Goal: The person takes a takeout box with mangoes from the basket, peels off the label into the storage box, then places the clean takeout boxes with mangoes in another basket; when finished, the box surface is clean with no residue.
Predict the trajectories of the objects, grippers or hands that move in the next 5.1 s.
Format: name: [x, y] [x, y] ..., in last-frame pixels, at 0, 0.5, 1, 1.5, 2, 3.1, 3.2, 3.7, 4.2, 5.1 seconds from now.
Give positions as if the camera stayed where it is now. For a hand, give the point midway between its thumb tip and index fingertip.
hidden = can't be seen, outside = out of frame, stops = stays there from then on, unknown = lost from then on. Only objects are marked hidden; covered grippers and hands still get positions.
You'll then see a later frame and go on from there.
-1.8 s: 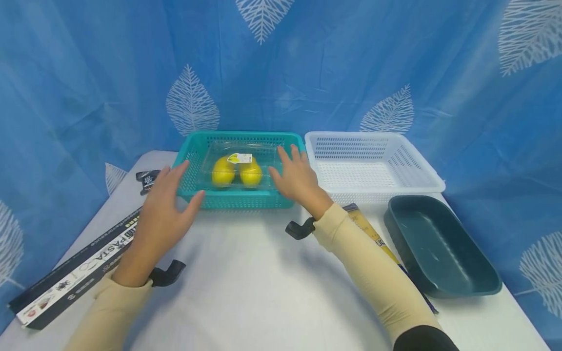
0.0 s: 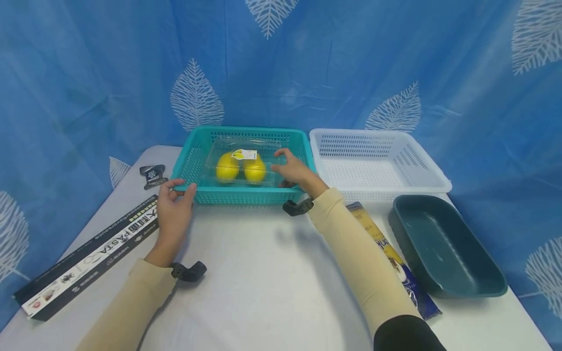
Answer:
clear plastic takeout box with two mangoes: [245, 162] [244, 160] [242, 145] [245, 149] [246, 191] [274, 241] [275, 243] [278, 243] stops
white and yellow label sticker: [245, 154] [243, 151] [246, 134] [250, 139] [253, 179] [278, 230] [279, 232] [281, 232] stops
left hand: [188, 181] [186, 181] [185, 181] [185, 180] [185, 181] [184, 181] [184, 180] [184, 180] [190, 186] [247, 234]
right hand: [273, 160] [274, 155] [280, 145] [291, 151] [305, 192] [324, 243] stops

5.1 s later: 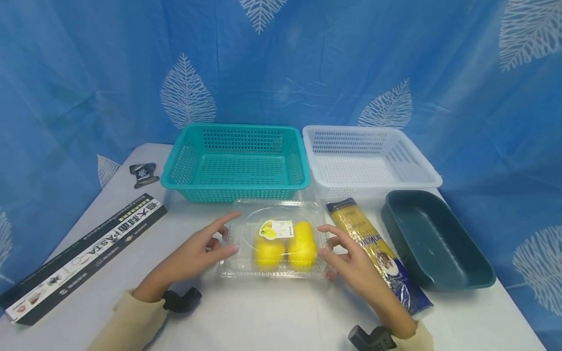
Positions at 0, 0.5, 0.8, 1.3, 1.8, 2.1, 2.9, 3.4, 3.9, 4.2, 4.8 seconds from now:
white and yellow label sticker: [277, 229] [277, 229] [277, 229] [277, 229] [277, 232] [277, 232] [275, 230] [279, 225] [291, 215] [319, 213] [397, 216]
right hand: [320, 241] [321, 241] [323, 241] [309, 227] [286, 228] [288, 232] [283, 225] [289, 221] [303, 216] [332, 214] [412, 219]

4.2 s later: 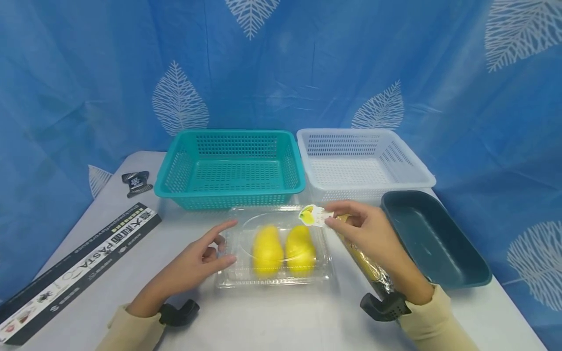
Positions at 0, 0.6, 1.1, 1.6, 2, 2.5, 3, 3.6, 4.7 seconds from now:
clear plastic takeout box with two mangoes: [272, 247] [273, 246] [274, 247] [274, 247] [274, 247] [273, 247] [274, 247] [274, 247] [275, 234]
white and yellow label sticker: [315, 216] [392, 217] [419, 227] [414, 236] stops
left hand: [237, 241] [237, 241] [237, 241] [237, 241] [237, 241] [237, 240] [237, 241] [236, 240] [231, 225]
right hand: [329, 217] [408, 219] [431, 229] [425, 235] [433, 236] [442, 203] [437, 186] [424, 181] [425, 180]

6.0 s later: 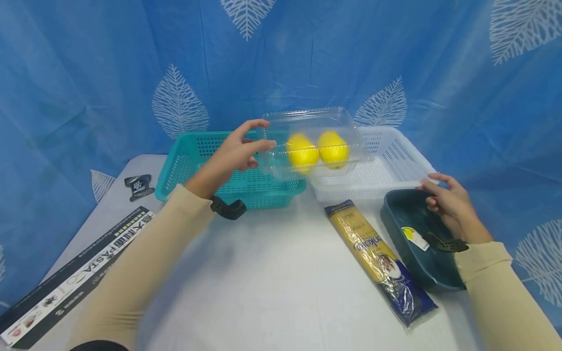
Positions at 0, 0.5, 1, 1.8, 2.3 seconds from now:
clear plastic takeout box with two mangoes: [312, 143] [342, 136] [359, 153] [360, 167] [362, 167]
left hand: [275, 132] [309, 125] [333, 137] [344, 155] [346, 162]

